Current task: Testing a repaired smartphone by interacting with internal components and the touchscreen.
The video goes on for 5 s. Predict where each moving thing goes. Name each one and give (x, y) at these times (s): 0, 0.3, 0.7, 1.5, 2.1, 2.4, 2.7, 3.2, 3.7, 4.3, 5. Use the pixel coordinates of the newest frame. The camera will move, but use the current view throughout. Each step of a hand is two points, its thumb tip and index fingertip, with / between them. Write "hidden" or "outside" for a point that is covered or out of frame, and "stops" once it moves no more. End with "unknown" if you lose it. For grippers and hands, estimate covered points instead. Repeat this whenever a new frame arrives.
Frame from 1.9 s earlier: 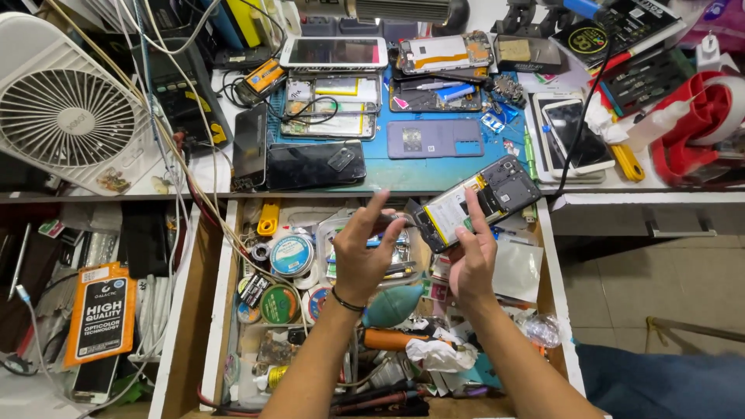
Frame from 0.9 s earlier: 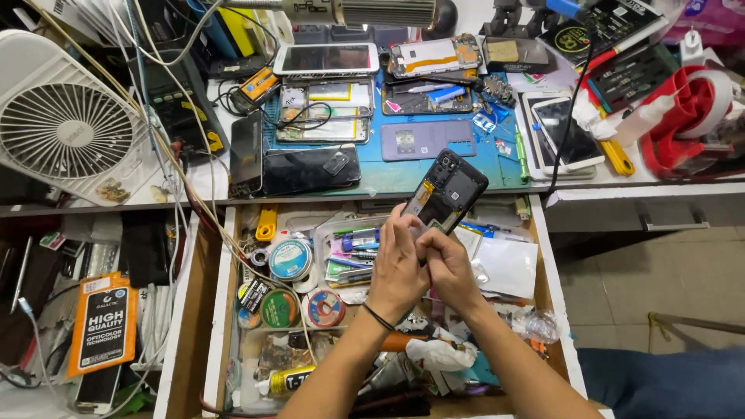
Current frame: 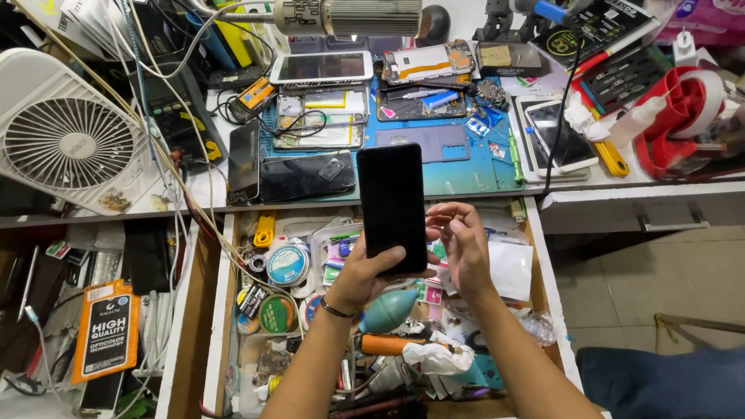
black smartphone with back cover removed: (392, 209) (410, 223) (435, 244) (452, 255) (421, 221) (405, 209) (414, 213) (387, 250) stops
left hand: (409, 250)/(411, 222) (411, 255)/(420, 240) (429, 273)/(444, 254) (446, 296)/(448, 271) (434, 256)/(430, 241) (415, 244)/(407, 224) (423, 254)/(409, 227) (343, 264)/(333, 176) (363, 269)/(352, 195) (360, 272)/(353, 199) (373, 279)/(355, 191)
right hand: (454, 220)/(441, 208) (471, 222)/(422, 204) (468, 226)/(407, 215) (481, 268)/(423, 191) (458, 241)/(414, 200) (421, 238)/(409, 214) (428, 232)/(413, 225) (406, 251)/(393, 257) (410, 266)/(387, 263) (409, 263)/(382, 256) (411, 266)/(387, 251)

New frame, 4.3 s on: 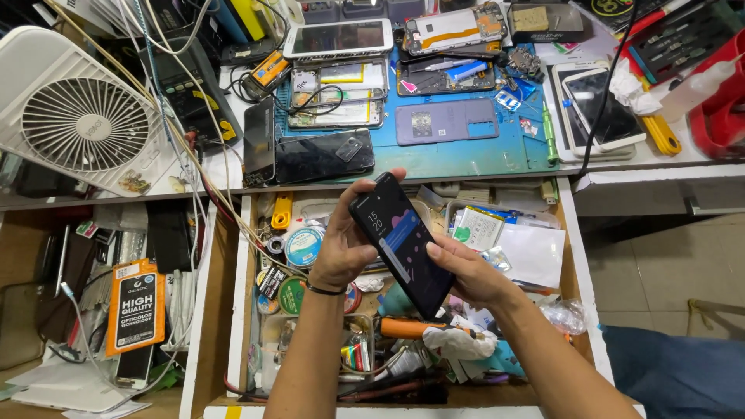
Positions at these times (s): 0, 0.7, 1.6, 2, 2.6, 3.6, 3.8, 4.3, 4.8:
black smartphone with back cover removed: (404, 243) (407, 241) (406, 243) (407, 245) (447, 191) (407, 241) (403, 247) stops
left hand: (381, 260)/(374, 182) (394, 267)/(376, 173) (394, 271)/(377, 175) (396, 272)/(378, 173) (427, 236)/(424, 203) (372, 253)/(362, 163) (382, 265)/(371, 170) (383, 264)/(375, 178) (371, 255)/(373, 171)
right hand: (432, 249)/(404, 241) (434, 251)/(408, 236) (437, 248)/(410, 234) (436, 249)/(408, 238) (470, 206)/(444, 200) (433, 241)/(403, 228) (437, 250)/(412, 240) stops

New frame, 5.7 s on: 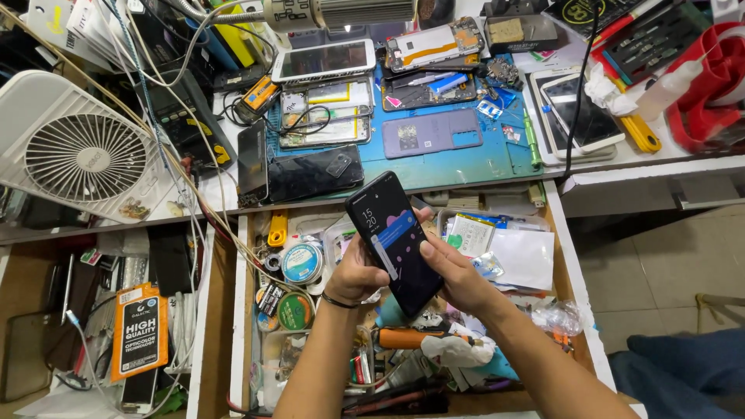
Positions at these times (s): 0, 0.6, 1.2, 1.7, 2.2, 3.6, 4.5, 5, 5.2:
black smartphone with back cover removed: (396, 242) (402, 241) (390, 209) (412, 222) (416, 222) (424, 219) (424, 236) (431, 208) (428, 205)
left hand: (394, 286)/(408, 210) (403, 292)/(429, 212) (422, 246)/(373, 187) (417, 241)/(383, 194) (442, 249)/(378, 192) (412, 227)/(406, 212) (411, 232)/(406, 219) (420, 232)/(416, 220) (418, 228)/(413, 215)
right hand: (426, 247)/(400, 232) (431, 246)/(406, 227) (423, 239)/(406, 220) (435, 228)/(433, 192) (423, 286)/(411, 234) (408, 263)/(412, 208) (455, 291)/(401, 271) (411, 252)/(443, 194) (407, 248)/(442, 192)

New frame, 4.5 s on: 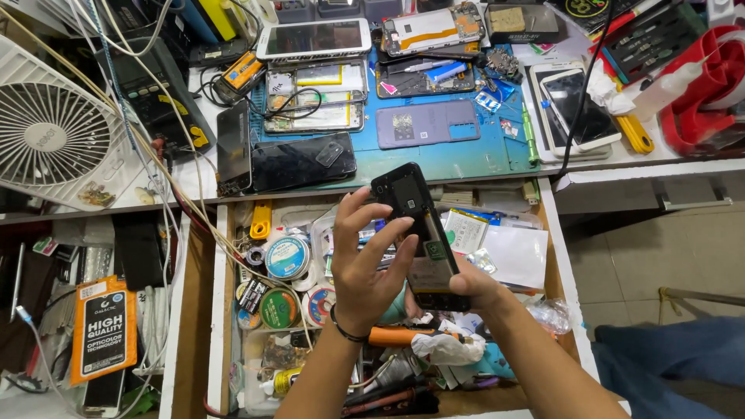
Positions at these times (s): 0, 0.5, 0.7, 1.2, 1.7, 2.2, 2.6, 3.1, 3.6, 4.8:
black smartphone with back cover removed: (421, 236) (430, 206) (428, 203) (423, 204) (421, 205) stops
right hand: (455, 295)/(395, 272) (408, 253)/(441, 191) (404, 249)/(441, 190) (402, 253)/(449, 186) (403, 259)/(441, 190) stops

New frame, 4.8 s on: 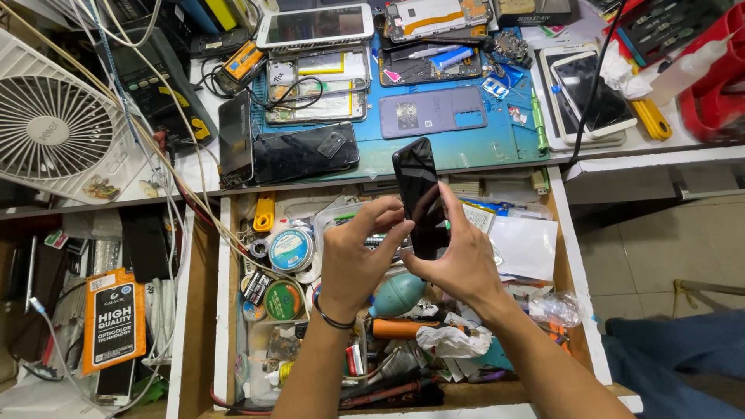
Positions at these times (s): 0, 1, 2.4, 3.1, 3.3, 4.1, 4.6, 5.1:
black smartphone with back cover removed: (421, 199) (414, 205) (430, 193) (475, 186) (478, 190) (524, 168) (477, 186) (451, 196)
left hand: (413, 225)/(403, 203) (392, 211)/(393, 213) (418, 226)/(416, 229) (418, 188)/(413, 190) (437, 166)/(429, 168) (400, 174)/(399, 170) (378, 211)/(389, 209) (375, 207)/(389, 206)
right hand: (405, 256)/(442, 184) (401, 265)/(429, 189) (414, 241)/(433, 186) (470, 227)/(444, 196) (474, 238)/(441, 207) (531, 210)/(487, 154) (476, 228)/(443, 194) (440, 242)/(428, 212)

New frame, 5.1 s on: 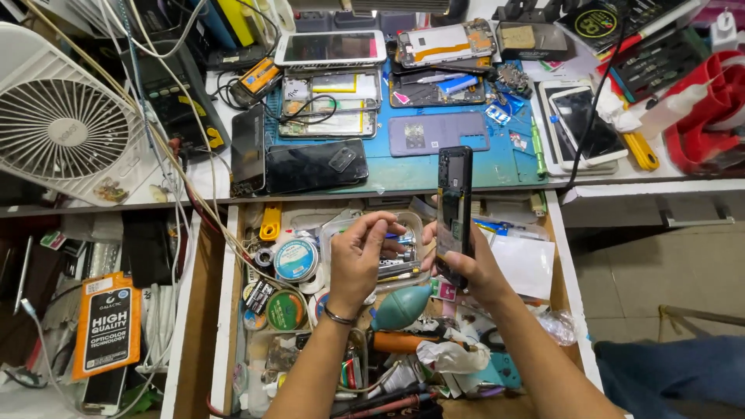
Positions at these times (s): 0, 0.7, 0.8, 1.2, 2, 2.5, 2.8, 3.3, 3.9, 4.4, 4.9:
black smartphone with back cover removed: (454, 214) (459, 214) (455, 214) (455, 211) (443, 212) (408, 231) (409, 228) (413, 222) (410, 232) (399, 237) (397, 239)
left hand: (382, 222)/(395, 221) (382, 226)/(388, 260) (366, 222)/(382, 251) (348, 224)/(360, 269) (388, 228)/(393, 213) (393, 265)/(397, 192) (425, 277)/(415, 205) (430, 275)/(402, 202) (408, 258)/(383, 189) (389, 254)/(372, 181) (388, 266)/(372, 183)
right hand: (444, 257)/(432, 228) (446, 256)/(438, 218) (441, 254)/(437, 214) (441, 247)/(444, 197) (427, 263)/(446, 198) (399, 291)/(416, 210) (400, 282)/(416, 203) (401, 290)/(415, 208) (399, 297)/(410, 213) (393, 301)/(406, 211) (391, 304)/(405, 215)

